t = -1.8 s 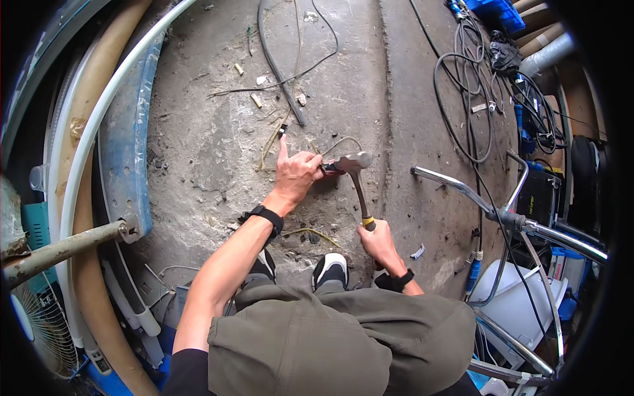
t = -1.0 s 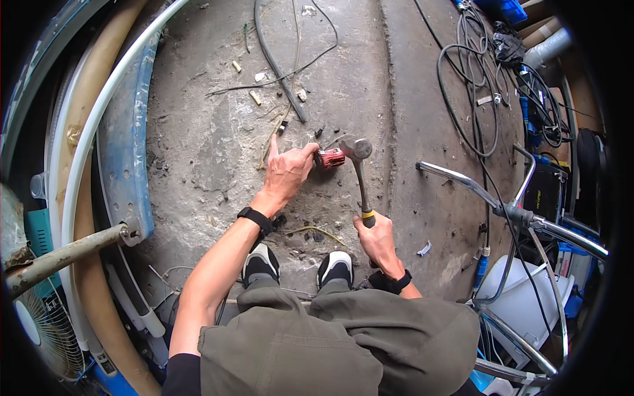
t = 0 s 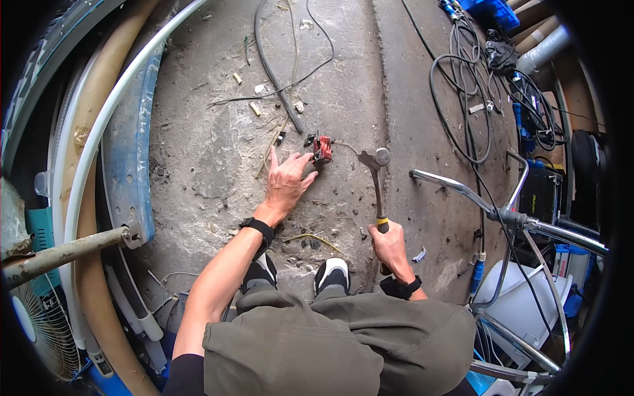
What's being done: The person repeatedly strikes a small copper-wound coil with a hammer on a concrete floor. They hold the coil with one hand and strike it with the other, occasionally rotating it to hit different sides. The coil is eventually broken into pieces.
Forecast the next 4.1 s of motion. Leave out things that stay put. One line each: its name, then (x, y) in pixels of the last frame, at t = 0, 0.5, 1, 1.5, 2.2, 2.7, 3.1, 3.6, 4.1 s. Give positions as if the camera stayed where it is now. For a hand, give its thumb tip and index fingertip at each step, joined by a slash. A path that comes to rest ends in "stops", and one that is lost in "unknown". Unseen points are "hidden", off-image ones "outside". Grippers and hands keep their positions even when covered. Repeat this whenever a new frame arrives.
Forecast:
hammer with yellow and black grip: (377, 193) (389, 191) (382, 201) (381, 202) (381, 197) (365, 208) (362, 211) (369, 204) (397, 193)
copper-wound coil: (322, 148) (331, 153) (332, 150) (333, 153) (325, 166) (331, 179) (325, 176) stops
left hand: (315, 173)/(311, 155) (336, 165)/(328, 138) (332, 167)/(339, 137) (332, 169)/(339, 139) (323, 185)/(337, 154) (326, 185)/(344, 172) (324, 184)/(328, 166) (317, 184)/(325, 159) (315, 179)/(323, 158)
right hand: (370, 226)/(376, 235) (391, 219)/(401, 226) (397, 236)/(405, 223) (393, 235)/(401, 223) (384, 230)/(394, 228) (358, 238)/(366, 245) (356, 234)/(363, 242) (357, 228)/(365, 238) (379, 218)/(386, 231)

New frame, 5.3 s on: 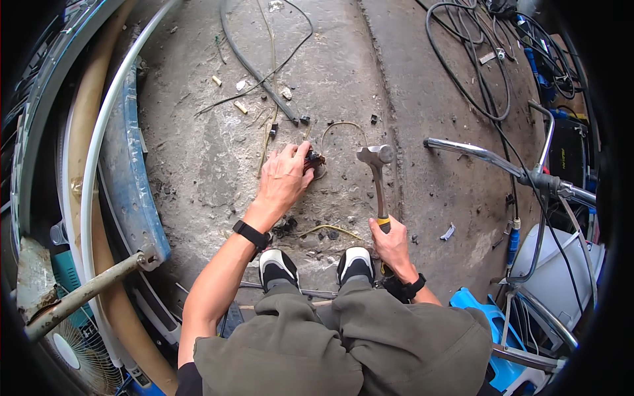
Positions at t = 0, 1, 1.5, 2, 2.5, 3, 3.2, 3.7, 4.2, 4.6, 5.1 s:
hammer with yellow and black grip: (379, 192) (360, 184) (364, 185) (367, 167) (366, 165) (364, 167) (389, 133) (384, 140) (381, 151) (371, 186) (365, 187)
copper-wound coil: (313, 160) (309, 157) (322, 153) (325, 140) (323, 123) (328, 139) (328, 139) (329, 132) (327, 133) (311, 157) (313, 188)
left hand: (309, 172)/(308, 144) (306, 172)/(307, 137) (330, 160)/(317, 142) (336, 154)/(321, 138) (331, 146)/(315, 134) (332, 155)/(319, 150) (329, 153)/(319, 146) (325, 152)/(319, 145) (323, 155)/(317, 149) (298, 178)/(297, 167) (303, 211)/(304, 198)
right hand: (371, 219)/(376, 229) (358, 217)/(366, 224) (362, 216)/(372, 222) (373, 196)/(383, 203) (375, 205)/(385, 211) (369, 196)/(379, 201) (388, 175)/(400, 188) (388, 177)/(398, 187) (384, 187)/(393, 194) (384, 214)/(395, 208) (340, 189)/(323, 193)

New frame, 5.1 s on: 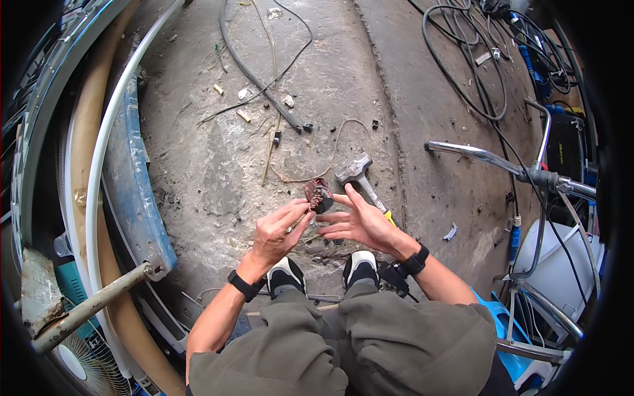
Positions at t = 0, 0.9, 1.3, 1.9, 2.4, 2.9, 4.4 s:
hammer with yellow and black grip: (369, 193) (369, 193) (369, 193) (369, 193) (369, 194) (363, 180) (387, 152)
copper-wound coil: (318, 194) (332, 226) (334, 185) (335, 179) (312, 159) (304, 157) (312, 145)
left hand: (309, 217)/(310, 204) (332, 233)/(336, 203) (334, 210)/(322, 188) (328, 202)/(319, 183) (309, 176)/(303, 157) (298, 173)/(294, 159) (309, 160)/(305, 155)
right hand: (345, 194)/(328, 199) (337, 201)/(319, 214) (337, 176)/(334, 171) (330, 186)/(333, 164) (376, 213)/(383, 192) (362, 205)/(360, 195) (379, 192)/(386, 204)

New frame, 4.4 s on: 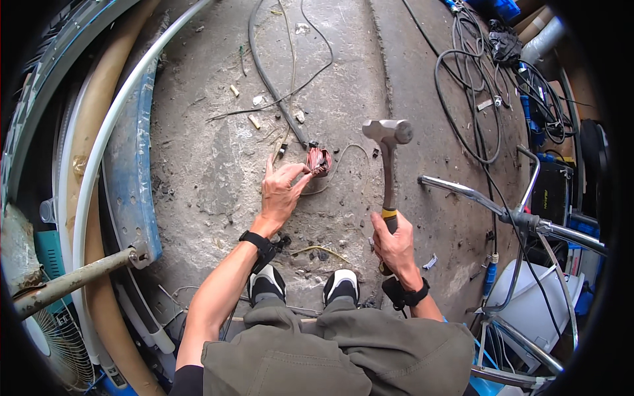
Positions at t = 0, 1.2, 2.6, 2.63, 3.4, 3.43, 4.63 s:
hammer with yellow and black grip: (388, 179) (375, 192) (365, 189) (363, 186) (372, 141) (387, 113) (354, 175)
copper-wound coil: (318, 161) (314, 182) (319, 167) (319, 165) (298, 184) stops
left hand: (310, 175)/(306, 170) (314, 180)/(308, 163) (318, 177)/(310, 154) (318, 176)/(310, 154) (256, 188)/(257, 170) (252, 189)/(252, 170) (220, 193)/(216, 182)
right hand: (372, 215)/(376, 227) (367, 224)/(371, 236) (358, 228)/(366, 234) (357, 225)/(365, 231) (382, 191)/(393, 204) (394, 175)/(405, 193) (373, 200)/(380, 212)

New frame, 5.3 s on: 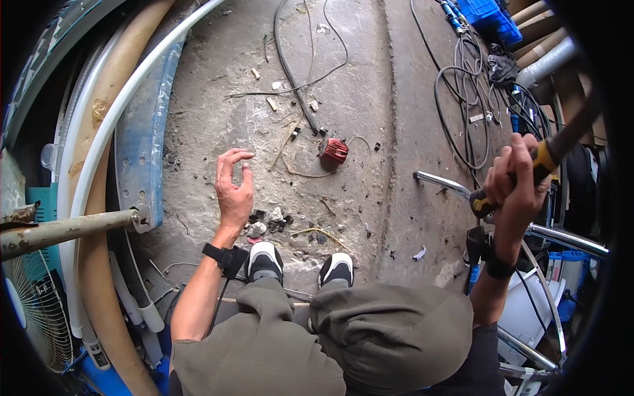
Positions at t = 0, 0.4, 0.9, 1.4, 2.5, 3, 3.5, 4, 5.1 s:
hammer with yellow and black grip: (565, 139) (372, 186) (398, 200) (374, 205) (535, 158) (363, 173) (539, 196) (409, 201) (358, 179)
copper-wound coil: (334, 152) (334, 152) (335, 137) (336, 135) (332, 160) (332, 160) (332, 160) (351, 129) (359, 185)
left hand: (244, 166)/(248, 156) (255, 167)/(258, 156) (318, 157)/(325, 129) (322, 157)/(319, 132) (230, 174)/(220, 151) (223, 163)/(212, 146) (307, 164)/(306, 132) (333, 150)/(344, 119) (337, 197)/(340, 175)
right hand: (508, 139)/(507, 161) (366, 215)/(373, 225) (381, 232)/(388, 243) (366, 238)/(372, 247) (472, 160)/(470, 180) (353, 208)/(359, 219) (491, 205)/(489, 222) (393, 229)/(397, 241) (349, 203)/(341, 193)

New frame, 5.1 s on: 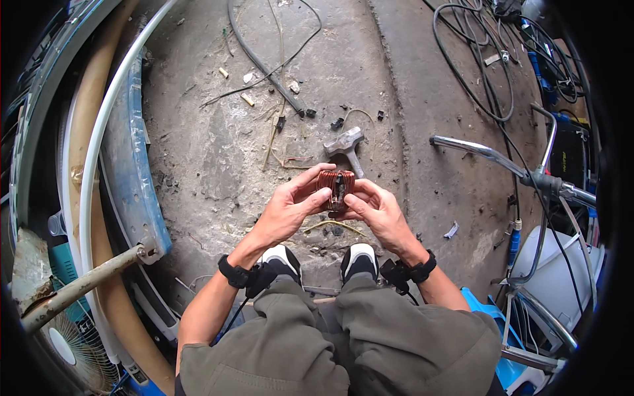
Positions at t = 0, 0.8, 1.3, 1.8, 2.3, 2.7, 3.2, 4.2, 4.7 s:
hammer with yellow and black grip: (355, 164) (355, 164) (355, 164) (355, 164) (355, 164) (355, 164) (357, 173) (347, 161) (337, 144)
copper-wound coil: (336, 189) (329, 198) (342, 201) (348, 205) (337, 200) (332, 199) (310, 169) (294, 135) (294, 138)
left hand: (329, 195)/(333, 166) (313, 200)/(317, 177) (317, 214)/(323, 180) (324, 219)/(330, 186) (318, 199)/(330, 190) (313, 190)/(328, 190) (311, 186)/(307, 160) (308, 149)/(292, 132) (312, 146)/(297, 132)
right hand: (347, 198)/(340, 185) (328, 221)/(336, 196) (342, 223)/(338, 190) (347, 224)/(354, 187) (333, 219)/(341, 185) (328, 219)/(338, 185) (361, 214)/(375, 188) (352, 197)/(364, 194) (349, 187)/(368, 186)

